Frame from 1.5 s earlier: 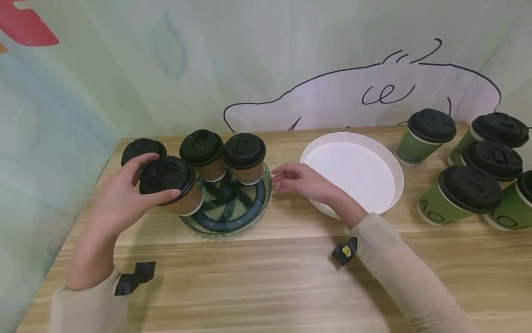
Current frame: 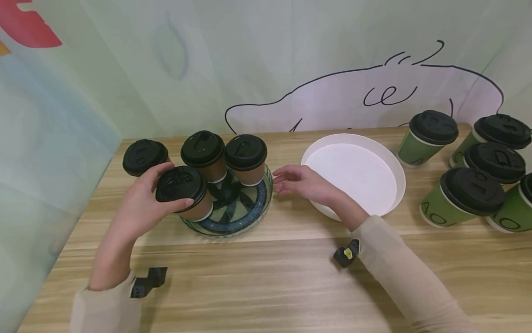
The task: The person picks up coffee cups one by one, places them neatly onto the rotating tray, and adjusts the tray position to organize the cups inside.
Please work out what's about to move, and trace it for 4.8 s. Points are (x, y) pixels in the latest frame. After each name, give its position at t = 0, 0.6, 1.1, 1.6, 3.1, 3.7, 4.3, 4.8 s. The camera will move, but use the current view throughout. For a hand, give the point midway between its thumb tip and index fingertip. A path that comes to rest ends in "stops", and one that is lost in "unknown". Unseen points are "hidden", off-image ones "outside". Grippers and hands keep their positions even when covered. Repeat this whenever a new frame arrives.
brown coffee cup with black lid: (186, 193) (186, 193) (186, 193) (186, 193) (185, 187) stops
brown coffee cup with black lid: (205, 157) (205, 157) (205, 157) (205, 157) (213, 154) (213, 154) (214, 154) (217, 154)

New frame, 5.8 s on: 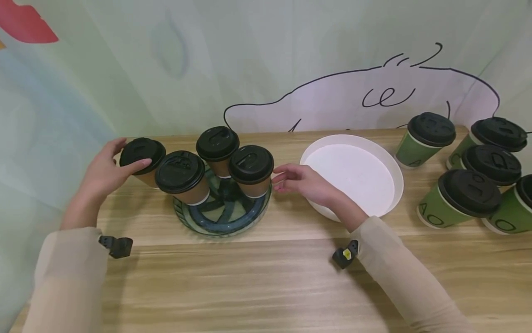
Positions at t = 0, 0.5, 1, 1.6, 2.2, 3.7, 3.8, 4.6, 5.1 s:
brown coffee cup with black lid: (183, 179) (183, 178) (185, 175) (186, 171) (188, 172) (189, 165) stops
brown coffee cup with black lid: (146, 162) (145, 162) (146, 163) (147, 166) hidden (137, 193) (139, 194) (139, 197) (159, 194)
brown coffee cup with black lid: (252, 171) (252, 172) (252, 175) (252, 178) stops

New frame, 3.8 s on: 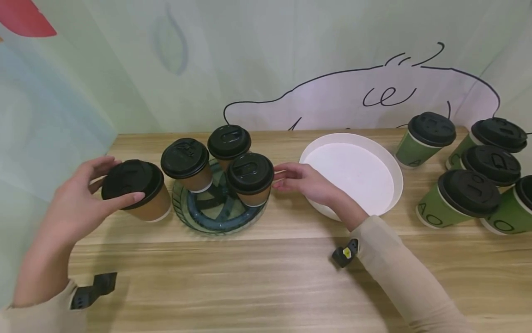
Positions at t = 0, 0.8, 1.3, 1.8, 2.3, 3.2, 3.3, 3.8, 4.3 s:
brown coffee cup with black lid: (139, 191) (140, 192) (160, 190) (179, 189) (192, 192) (204, 202) stops
left hand: (121, 172) (122, 176) (142, 175) (164, 175) (179, 179) (193, 188) stops

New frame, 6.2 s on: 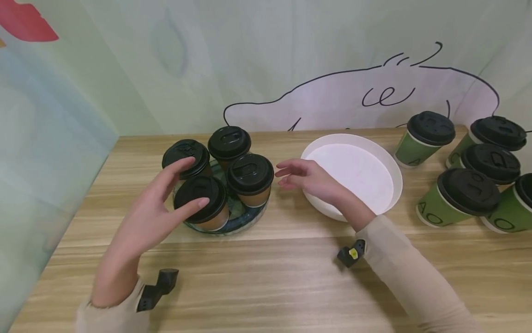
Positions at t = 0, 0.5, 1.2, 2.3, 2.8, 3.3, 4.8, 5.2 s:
left hand: (193, 178) (217, 167) (260, 159) (304, 172) (303, 177) (301, 180) (301, 181) unknown
right hand: (272, 172) (283, 162) (306, 152) (323, 151) (325, 155) (327, 159) (355, 155) (376, 153)

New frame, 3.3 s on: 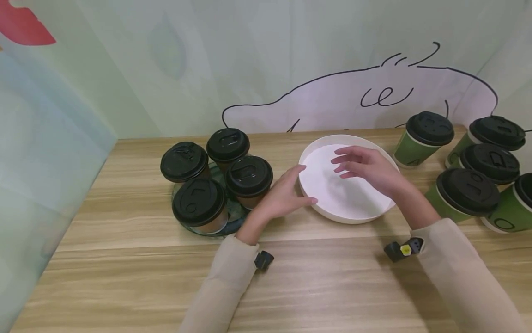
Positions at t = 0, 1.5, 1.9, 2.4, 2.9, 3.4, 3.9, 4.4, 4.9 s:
right hand: (326, 160) (354, 156) (374, 154) (415, 152) (452, 163) (460, 177) (457, 179) (455, 178) (458, 180)

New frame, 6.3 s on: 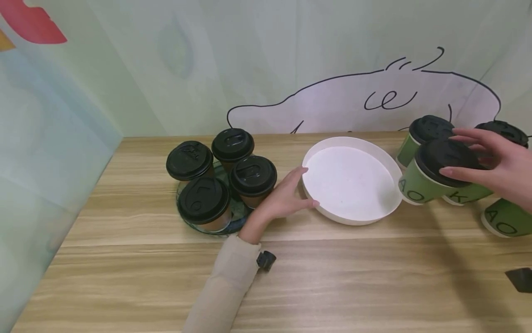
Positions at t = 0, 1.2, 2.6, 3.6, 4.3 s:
green coffee cup with black lid: (437, 172) (387, 166) (332, 165) (327, 164) (327, 158)
right hand: (434, 147) (379, 147) (321, 148) (333, 148) (372, 152)

